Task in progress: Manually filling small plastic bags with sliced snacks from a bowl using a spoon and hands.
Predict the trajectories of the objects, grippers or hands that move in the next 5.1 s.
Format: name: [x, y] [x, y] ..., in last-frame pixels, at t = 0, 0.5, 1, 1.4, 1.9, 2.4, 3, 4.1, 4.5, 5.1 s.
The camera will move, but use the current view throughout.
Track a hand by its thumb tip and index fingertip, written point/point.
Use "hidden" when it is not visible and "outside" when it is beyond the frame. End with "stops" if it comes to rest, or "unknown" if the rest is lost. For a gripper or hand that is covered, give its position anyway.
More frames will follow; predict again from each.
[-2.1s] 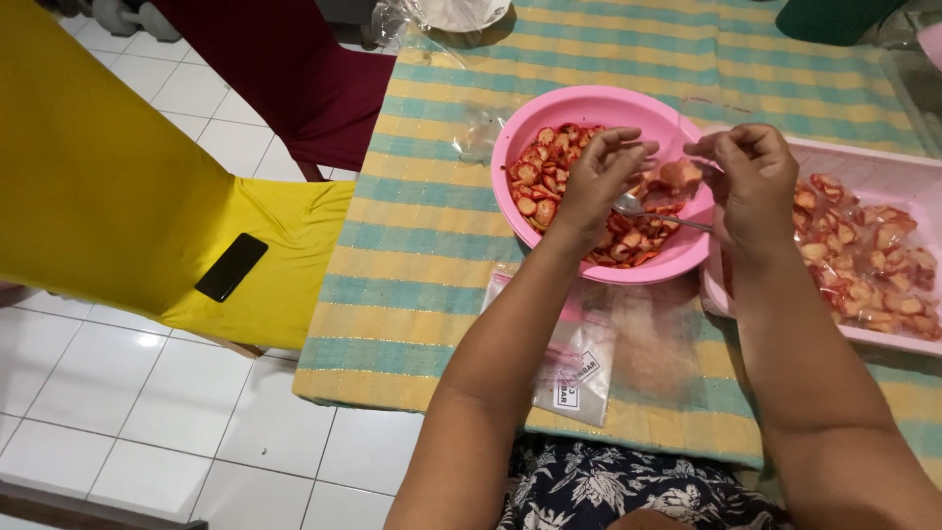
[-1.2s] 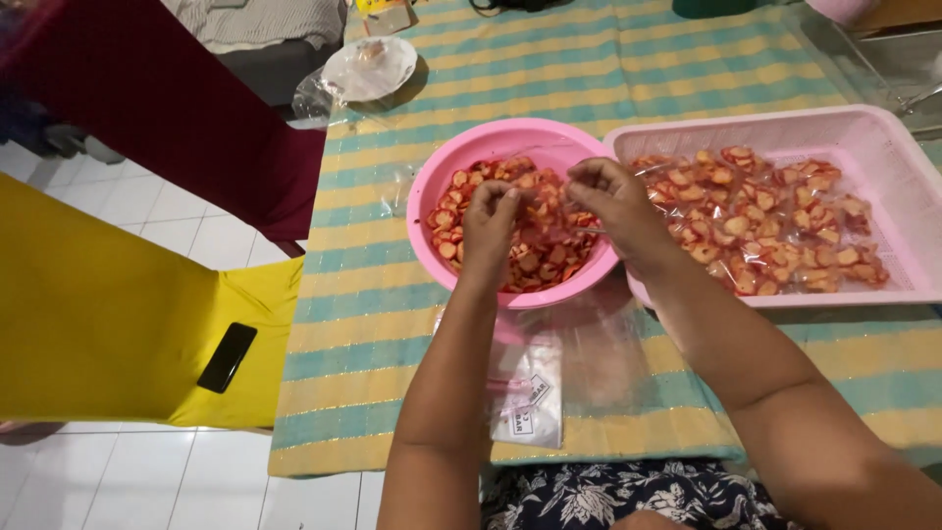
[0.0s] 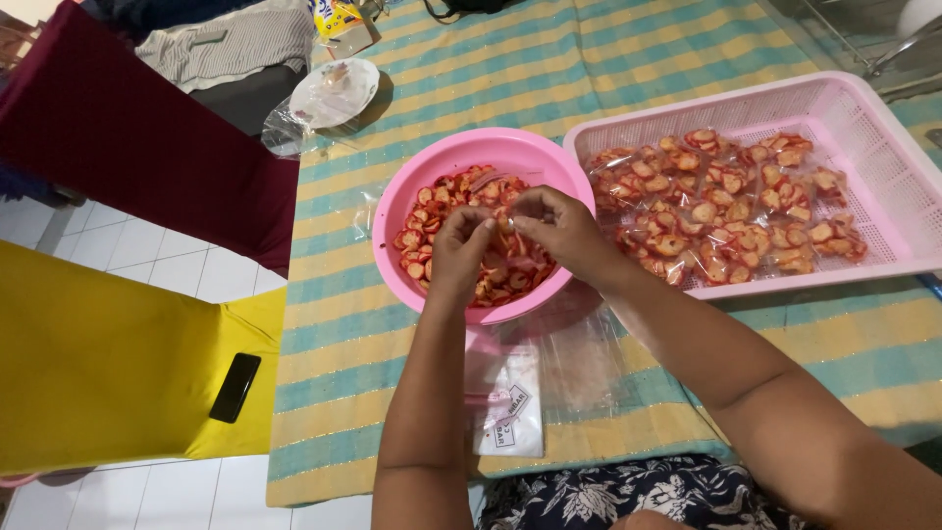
left hand: [493, 223]/[494, 219] [482, 218]/[480, 215] [496, 227]/[488, 221] [489, 227]/[475, 215] [491, 227]/[471, 200] [489, 224]/[485, 210] [474, 215]/[475, 204] [489, 224]/[484, 204] [475, 218]/[480, 215] [481, 220]/[483, 215]
right hand: [511, 224]/[511, 201] [516, 222]/[516, 206] [512, 224]/[513, 207] [512, 227]/[512, 213] [511, 230]/[511, 215] [518, 218]/[517, 203] [534, 215]/[525, 201] [535, 198]/[520, 193] [536, 210]/[546, 162] [522, 218]/[522, 199]

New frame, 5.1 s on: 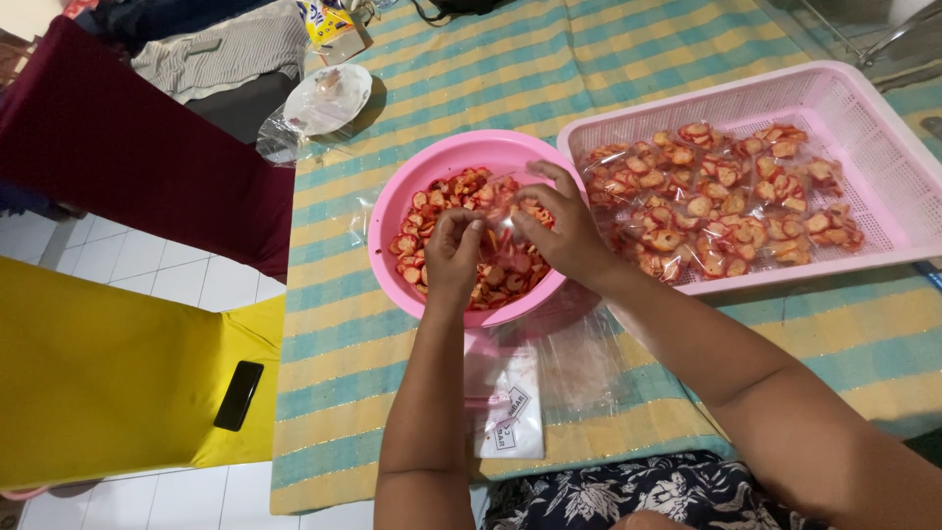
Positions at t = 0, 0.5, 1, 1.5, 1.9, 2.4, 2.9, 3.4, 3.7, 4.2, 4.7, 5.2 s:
small clear plastic bag filled with snack slices: [502, 212] [504, 215] [503, 218] [496, 224] [493, 224] [496, 228] [497, 231] [499, 224] [490, 213] [476, 215] [486, 221] [495, 227]
left hand: [474, 222]/[476, 217] [478, 228]/[481, 219] [474, 226]/[478, 219] [468, 220]/[470, 214] [463, 217]/[466, 214] [464, 220]/[462, 214] [451, 209]/[466, 192] [501, 238]/[475, 194] [493, 230]/[465, 191] [482, 222]/[457, 190] [473, 211]/[476, 198] [477, 221]/[476, 213]
right hand: [515, 219]/[515, 200] [511, 227]/[515, 232] [507, 226]/[512, 239] [517, 210]/[520, 172] [516, 210]/[515, 202] [524, 210]/[518, 206] [535, 219]/[518, 220] [539, 210]/[517, 210] [514, 220]/[504, 209] [489, 246]/[479, 223] [508, 225]/[496, 202] [512, 221]/[502, 204]

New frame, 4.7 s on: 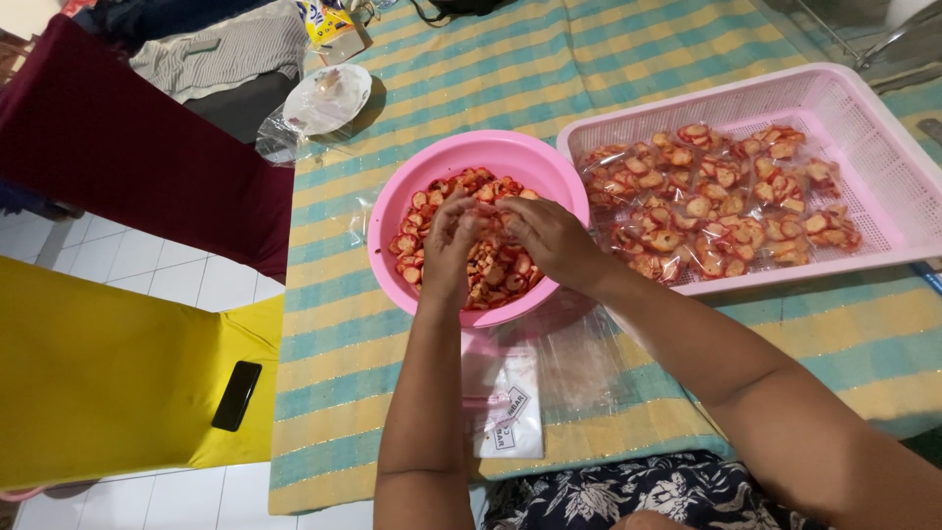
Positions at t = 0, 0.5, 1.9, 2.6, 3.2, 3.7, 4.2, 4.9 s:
small clear plastic bag filled with snack slices: [487, 221] [496, 227] [869, 199] [741, 216] stops
small empty clear plastic bag: hidden hidden hidden hidden [564, 362] [564, 362] [571, 347] [532, 246]
left hand: [474, 211]/[476, 198] [477, 221]/[476, 213] [490, 223]/[491, 212] [474, 217]/[475, 207] [472, 215]/[473, 201] [473, 220]/[475, 208] [476, 223]/[479, 213] [498, 239]/[513, 220]
right hand: [508, 226]/[496, 203] [512, 222]/[502, 204] [873, 171]/[857, 174] [746, 178]/[746, 166] [549, 366]/[529, 338] [575, 379]/[566, 352] [593, 337]/[561, 328] [521, 251]/[521, 252]

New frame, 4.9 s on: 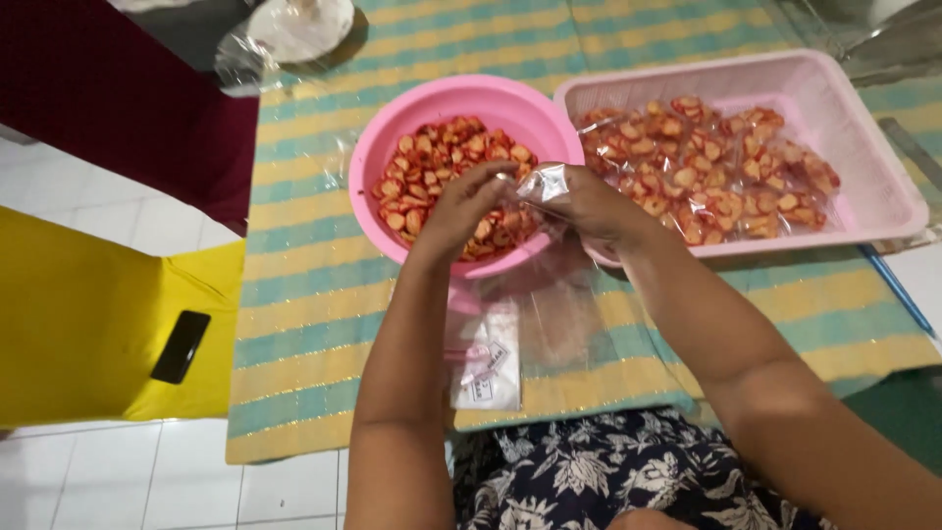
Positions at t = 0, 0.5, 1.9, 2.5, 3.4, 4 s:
small empty clear plastic bag: [539, 188] [506, 187] [484, 193] [487, 201] [498, 175] [497, 196]
left hand: [500, 180]/[516, 162] [494, 176]/[490, 154] [470, 160]/[477, 164] [485, 180]/[488, 186] [472, 163]/[476, 170] [480, 205]/[452, 184]
right hand: [522, 196]/[521, 198] [533, 179]/[518, 162] [514, 189]/[513, 204] [500, 186]/[503, 204] [512, 193]/[510, 197] [502, 208]/[502, 206]

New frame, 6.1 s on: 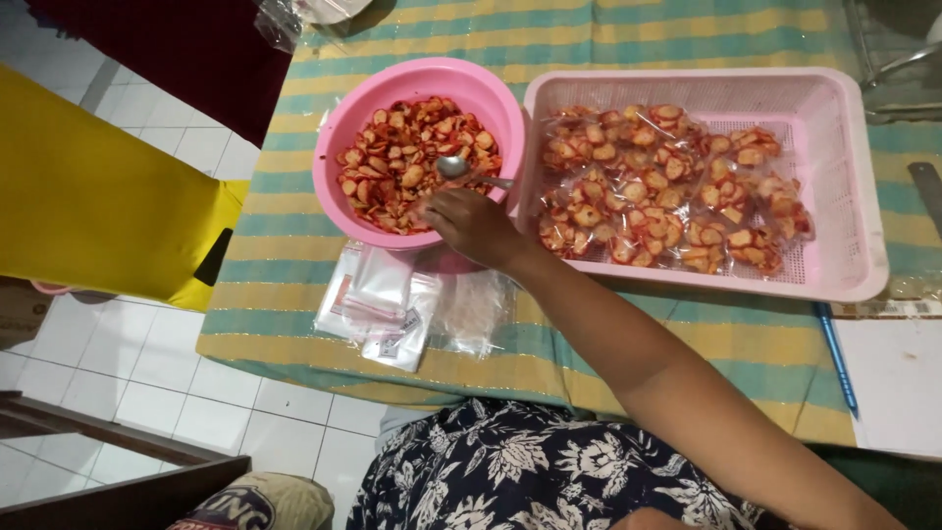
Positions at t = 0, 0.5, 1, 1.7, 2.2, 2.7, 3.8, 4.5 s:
small empty clear plastic bag: [427, 213] [421, 214] [431, 215] [442, 205] [445, 174] [444, 165] [454, 186] [461, 182]
right hand: [419, 215]/[425, 216] [422, 221]/[423, 219] [432, 220]/[434, 216] [452, 220]/[451, 225] [459, 187]/[451, 172] [456, 185]/[449, 163] [437, 207]/[427, 191] [460, 220]/[434, 188]

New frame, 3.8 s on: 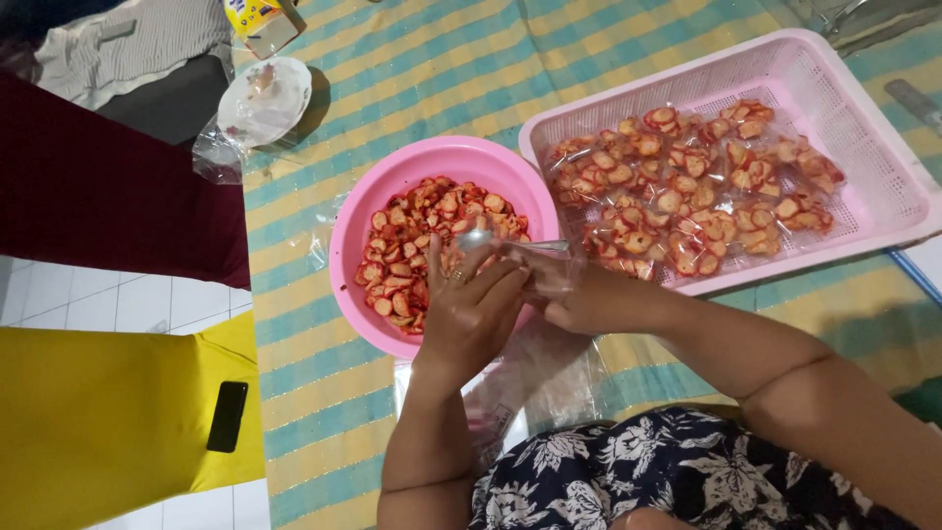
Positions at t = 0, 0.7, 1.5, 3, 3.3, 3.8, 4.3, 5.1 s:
small empty clear plastic bag: [533, 271] [523, 259] [512, 268] [356, 247] stops
metal spoon: [512, 244] [512, 244] [512, 244] [438, 240] [432, 259] [444, 263] [462, 275] [459, 212]
left hand: [530, 289]/[528, 275] [453, 255]/[438, 213] [473, 254]/[461, 236] [310, 258]/[303, 253] [310, 257]/[304, 252] [312, 257]/[307, 252] [312, 257]/[307, 252] [316, 251]/[315, 247]
right hand: [522, 298]/[503, 285] [524, 293]/[492, 274] [516, 297]/[481, 279] [474, 239]/[472, 237] [459, 257]/[470, 254] [478, 260]/[486, 259] [476, 272]/[491, 273] [483, 202]/[503, 209]

